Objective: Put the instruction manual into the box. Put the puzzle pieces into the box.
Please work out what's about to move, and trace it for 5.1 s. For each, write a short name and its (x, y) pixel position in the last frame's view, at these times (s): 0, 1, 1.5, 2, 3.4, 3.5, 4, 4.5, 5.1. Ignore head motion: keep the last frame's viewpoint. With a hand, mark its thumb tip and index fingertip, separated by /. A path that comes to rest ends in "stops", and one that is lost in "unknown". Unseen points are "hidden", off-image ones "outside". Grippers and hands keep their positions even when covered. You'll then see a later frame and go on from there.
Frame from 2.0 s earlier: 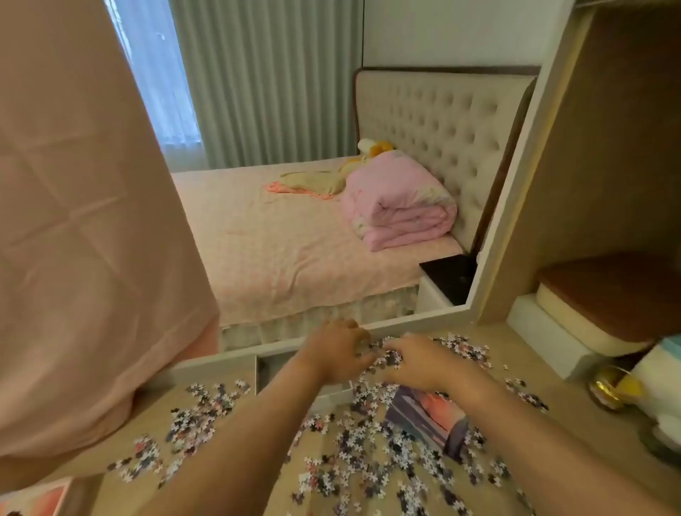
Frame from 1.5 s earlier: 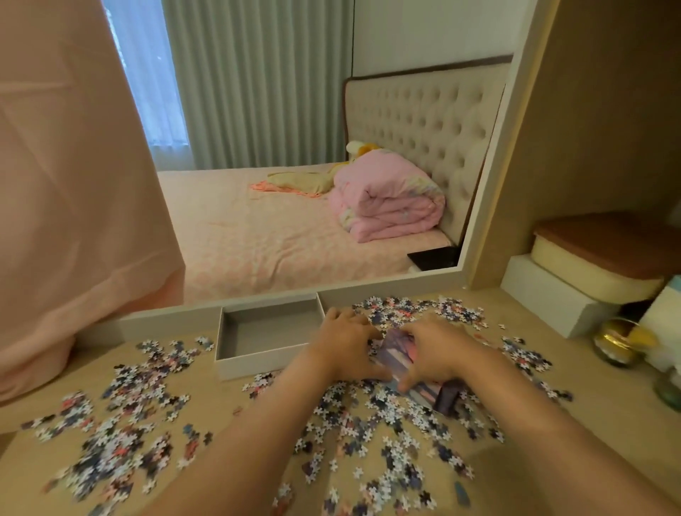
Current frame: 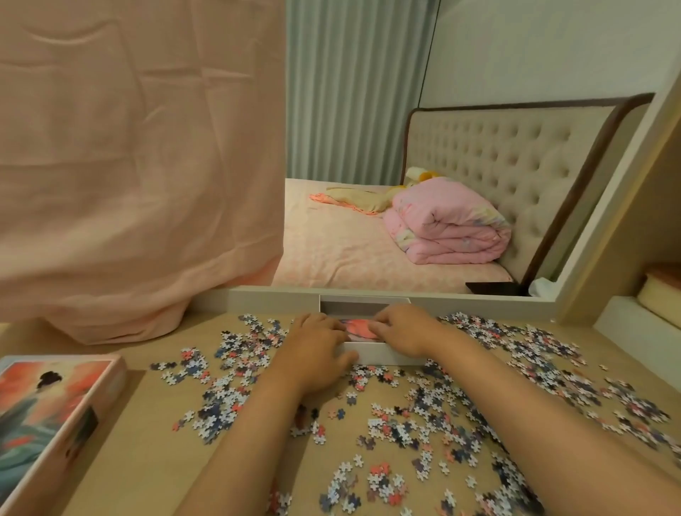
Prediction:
handful of puzzle pieces: hidden (387, 407) (380, 403) (367, 411) hidden hidden hidden hidden hidden
left hand: (359, 347)/(355, 330) (389, 410)/(388, 381) (381, 413)/(374, 381) (360, 404)/(366, 394) (347, 340)/(346, 317) (321, 339)/(322, 320) (315, 406)/(316, 367) (329, 435)/(321, 372) (332, 419)/(328, 387)
right hand: (369, 323)/(369, 337) (399, 394)/(381, 370) (380, 420)/(379, 377) (370, 429)/(363, 398) (351, 345)/(332, 347) (349, 358)/(327, 361) (353, 395)/(337, 392) (344, 411)/(334, 380) (328, 421)/(325, 398)

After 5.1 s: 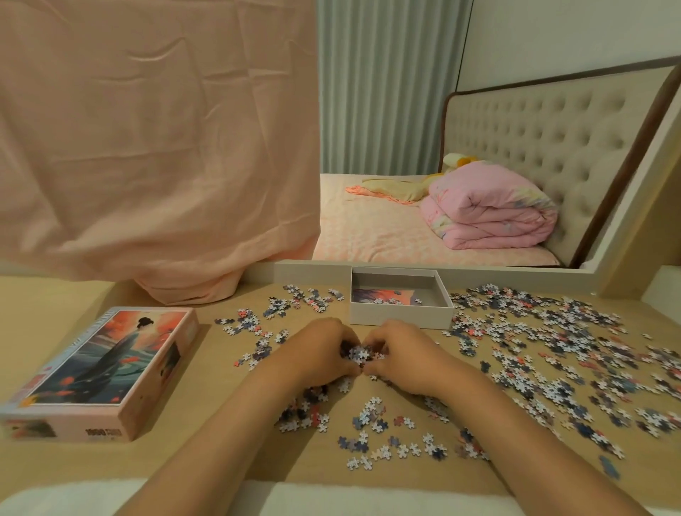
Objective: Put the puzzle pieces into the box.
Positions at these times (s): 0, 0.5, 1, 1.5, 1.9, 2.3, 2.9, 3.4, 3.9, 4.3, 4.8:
handful of puzzle pieces: (361, 355) (381, 291) (396, 300) hidden hidden hidden hidden hidden hidden hidden hidden
handful of puzzle pieces: hidden hidden hidden (351, 362) (328, 370) (354, 359) (355, 352) (369, 333) (394, 281) hidden hidden
left hand: (365, 364)/(361, 340) (391, 300)/(379, 297) (393, 288)/(394, 286) (340, 341)/(335, 312) (335, 393)/(330, 335) (344, 391)/(330, 322) (355, 365)/(357, 337) (367, 342)/(361, 328) (391, 281)/(392, 275) (391, 294)/(388, 300) (291, 302)/(289, 287)
right hand: (361, 365)/(358, 349) (381, 299)/(381, 292) (407, 287)/(397, 290) (355, 332)/(343, 318) (342, 372)/(333, 356) (384, 386)/(383, 352) (354, 366)/(355, 336) (365, 344)/(364, 326) (409, 285)/(406, 265) (400, 292)/(388, 295) (385, 291)/(377, 278)

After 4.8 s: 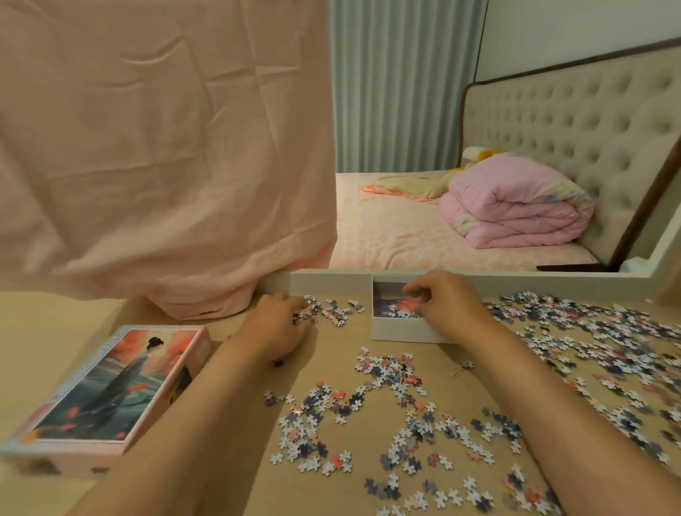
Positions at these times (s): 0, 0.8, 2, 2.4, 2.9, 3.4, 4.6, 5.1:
handful of puzzle pieces: (319, 311) (295, 326) (342, 361) (370, 362) (359, 373) (381, 393) (414, 349) (436, 304)
left hand: (309, 317)/(307, 300) (299, 330)/(278, 299) (345, 377)/(341, 328) (375, 369)/(368, 324) (357, 378)/(348, 325) (398, 426)/(372, 351) (414, 357)/(408, 356) (439, 306)/(433, 295)
right hand: (412, 305)/(403, 291) (313, 319)/(306, 296) (374, 307)/(342, 312) (408, 326)/(401, 328) (371, 340)/(355, 324) (387, 403)/(370, 364) (422, 356)/(424, 362) (438, 304)/(428, 289)

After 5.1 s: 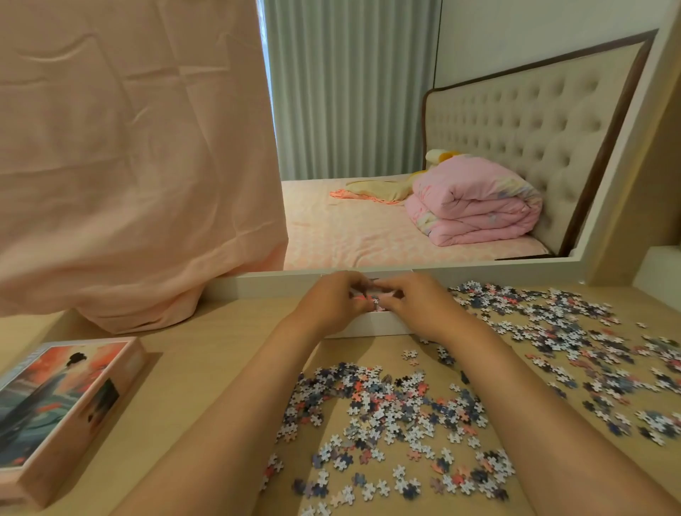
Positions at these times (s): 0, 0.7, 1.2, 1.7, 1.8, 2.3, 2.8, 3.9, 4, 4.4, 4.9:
handful of puzzle pieces: hidden (343, 382) (350, 379) (349, 360) (349, 348) (352, 313) (352, 313) hidden hidden hidden hidden
left hand: (376, 299)/(372, 289) (336, 336)/(339, 318) (351, 388)/(350, 359) (348, 363)/(345, 351) (345, 351)/(345, 339) (353, 298)/(355, 288) (316, 299)/(323, 297) (371, 416)/(358, 345) (384, 416)/(372, 353) (367, 423)/(349, 342) (373, 414)/(361, 346)
right hand: (374, 297)/(365, 283) (349, 334)/(338, 320) (354, 395)/(350, 358) (360, 368)/(363, 360) (360, 356)/(362, 348) (374, 293)/(367, 276) (357, 296)/(353, 290) (409, 347)/(387, 349) (428, 364)/(402, 368) (398, 395)/(388, 345) (377, 423)/(384, 351)

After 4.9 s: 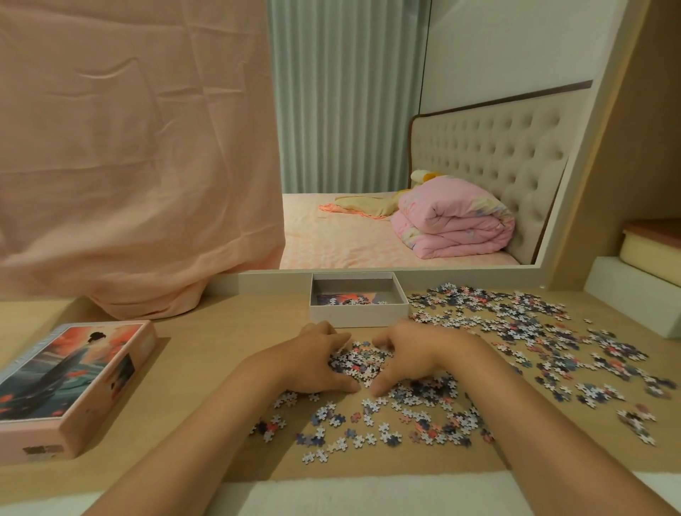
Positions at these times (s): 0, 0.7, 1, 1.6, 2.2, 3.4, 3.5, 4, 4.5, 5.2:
handful of puzzle pieces: (361, 361) (356, 342) (359, 280) (353, 296) hidden hidden hidden hidden hidden hidden
handful of puzzle pieces: hidden hidden hidden hidden (318, 384) (348, 376) (351, 371) (346, 346) (338, 284) (329, 306)
left hand: (363, 384)/(353, 331) (351, 349)/(351, 343) (357, 283)/(355, 280) (345, 296)/(350, 299) (306, 341)/(301, 315) (353, 399)/(341, 349) (355, 393)/(351, 355) (348, 351)/(347, 347) (335, 292)/(338, 285) (336, 312)/(345, 304)
right hand: (367, 391)/(373, 336) (361, 353)/(359, 340) (362, 290)/(364, 279) (356, 293)/(354, 300) (318, 335)/(307, 338) (355, 396)/(356, 343) (350, 385)/(347, 349) (355, 358)/(349, 345) (345, 293)/(345, 283) (349, 308)/(340, 309)

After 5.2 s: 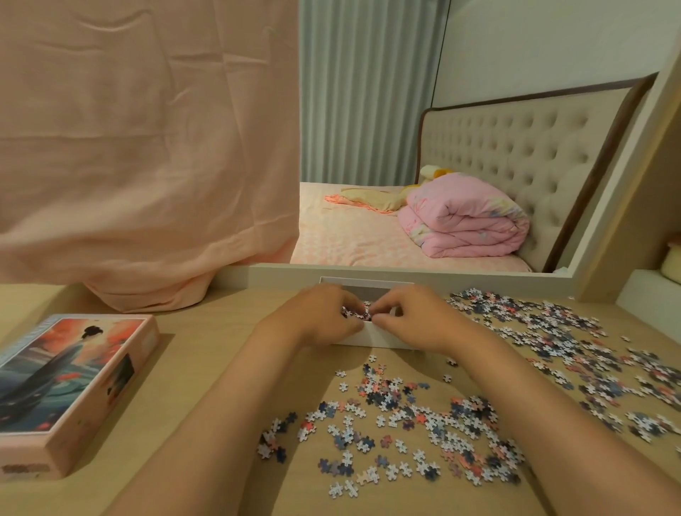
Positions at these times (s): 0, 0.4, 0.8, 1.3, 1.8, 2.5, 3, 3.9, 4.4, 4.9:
handful of puzzle pieces: hidden hidden (367, 437) (333, 421) (426, 407) (404, 399) (364, 402) (394, 395) (403, 380) (395, 367)
left hand: (360, 316)/(368, 308) (348, 323)/(364, 302) (337, 372)/(332, 342) (337, 458)/(320, 376) (415, 396)/(407, 350) (370, 392)/(361, 378) (324, 427)/(317, 418) (344, 440)/(349, 426) (414, 424)/(396, 343) (393, 376)/(402, 367)
right hand: (375, 313)/(364, 313) (386, 314)/(368, 305) (374, 370)/(349, 365) (335, 464)/(323, 383) (446, 472)/(419, 360) (414, 448)/(398, 383) (362, 397)/(365, 396) (433, 455)/(427, 446) (429, 431)/(401, 346) (403, 381)/(399, 367)

